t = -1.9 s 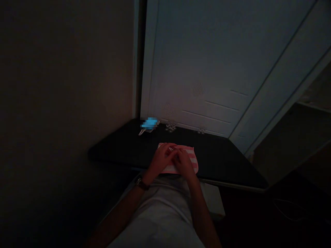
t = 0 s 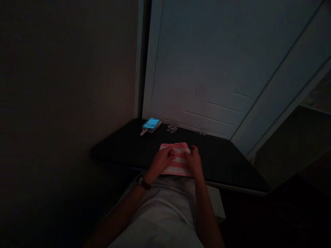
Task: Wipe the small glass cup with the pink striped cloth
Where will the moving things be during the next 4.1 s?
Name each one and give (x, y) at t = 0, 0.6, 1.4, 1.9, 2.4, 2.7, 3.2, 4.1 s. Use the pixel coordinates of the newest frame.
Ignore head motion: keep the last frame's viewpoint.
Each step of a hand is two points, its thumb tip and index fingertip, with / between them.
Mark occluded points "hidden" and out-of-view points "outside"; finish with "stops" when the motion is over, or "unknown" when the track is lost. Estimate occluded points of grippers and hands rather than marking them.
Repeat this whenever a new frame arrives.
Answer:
left hand: (174, 157)/(176, 154) (175, 156)/(176, 155) (172, 153)/(173, 145) (175, 154)/(174, 142) (174, 151)/(177, 146) (173, 152)/(176, 145) (174, 153)/(178, 144) (174, 153)/(178, 148)
right hand: (187, 152)/(190, 145) (180, 153)/(177, 145) (182, 153)/(180, 146) (183, 150)/(179, 153) (185, 149)/(182, 151) stops

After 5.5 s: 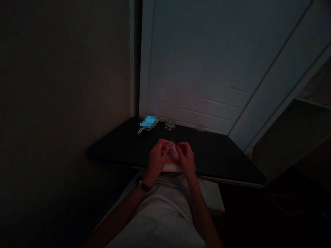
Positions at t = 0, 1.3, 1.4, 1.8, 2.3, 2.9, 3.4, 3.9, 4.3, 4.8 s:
left hand: (170, 148)/(171, 144) (170, 149)/(171, 146) (169, 149)/(171, 146) (173, 151)/(175, 147) (171, 150)/(173, 146) (171, 150)/(173, 146) (171, 152)/(174, 146) (172, 151)/(174, 149) (172, 150)/(174, 150) (173, 152)/(172, 147)

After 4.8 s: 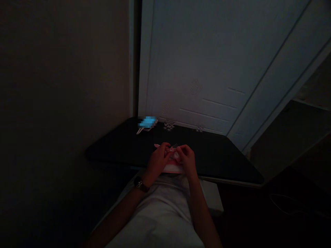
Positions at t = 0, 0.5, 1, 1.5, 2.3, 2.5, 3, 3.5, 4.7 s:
left hand: (172, 152)/(171, 147) (172, 152)/(170, 153) (171, 151)/(171, 154) (172, 151)/(172, 152) (171, 151)/(172, 151) (170, 151)/(170, 151) (168, 150)/(169, 151) (171, 151)/(171, 151) (172, 153)/(173, 152)

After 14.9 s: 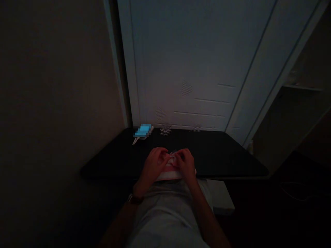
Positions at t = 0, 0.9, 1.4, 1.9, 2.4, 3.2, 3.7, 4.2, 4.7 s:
small clear glass cup: (172, 154) (169, 155) (178, 147) (172, 153) (167, 154) stops
left hand: (168, 156)/(168, 152) (165, 157)/(163, 151) (161, 157)/(159, 146) (160, 154)/(159, 152) (159, 152)/(160, 151) (165, 155)/(167, 155) (166, 158)/(166, 154) (168, 156)/(167, 156) (167, 159)/(168, 154)
right hand: (178, 155)/(176, 155) (176, 156)/(174, 150) (175, 153)/(176, 150) (170, 161)/(170, 157) (168, 160)/(166, 156) (170, 160)/(170, 156) (171, 161)/(167, 157) (177, 157)/(176, 148) (174, 158)/(170, 153)

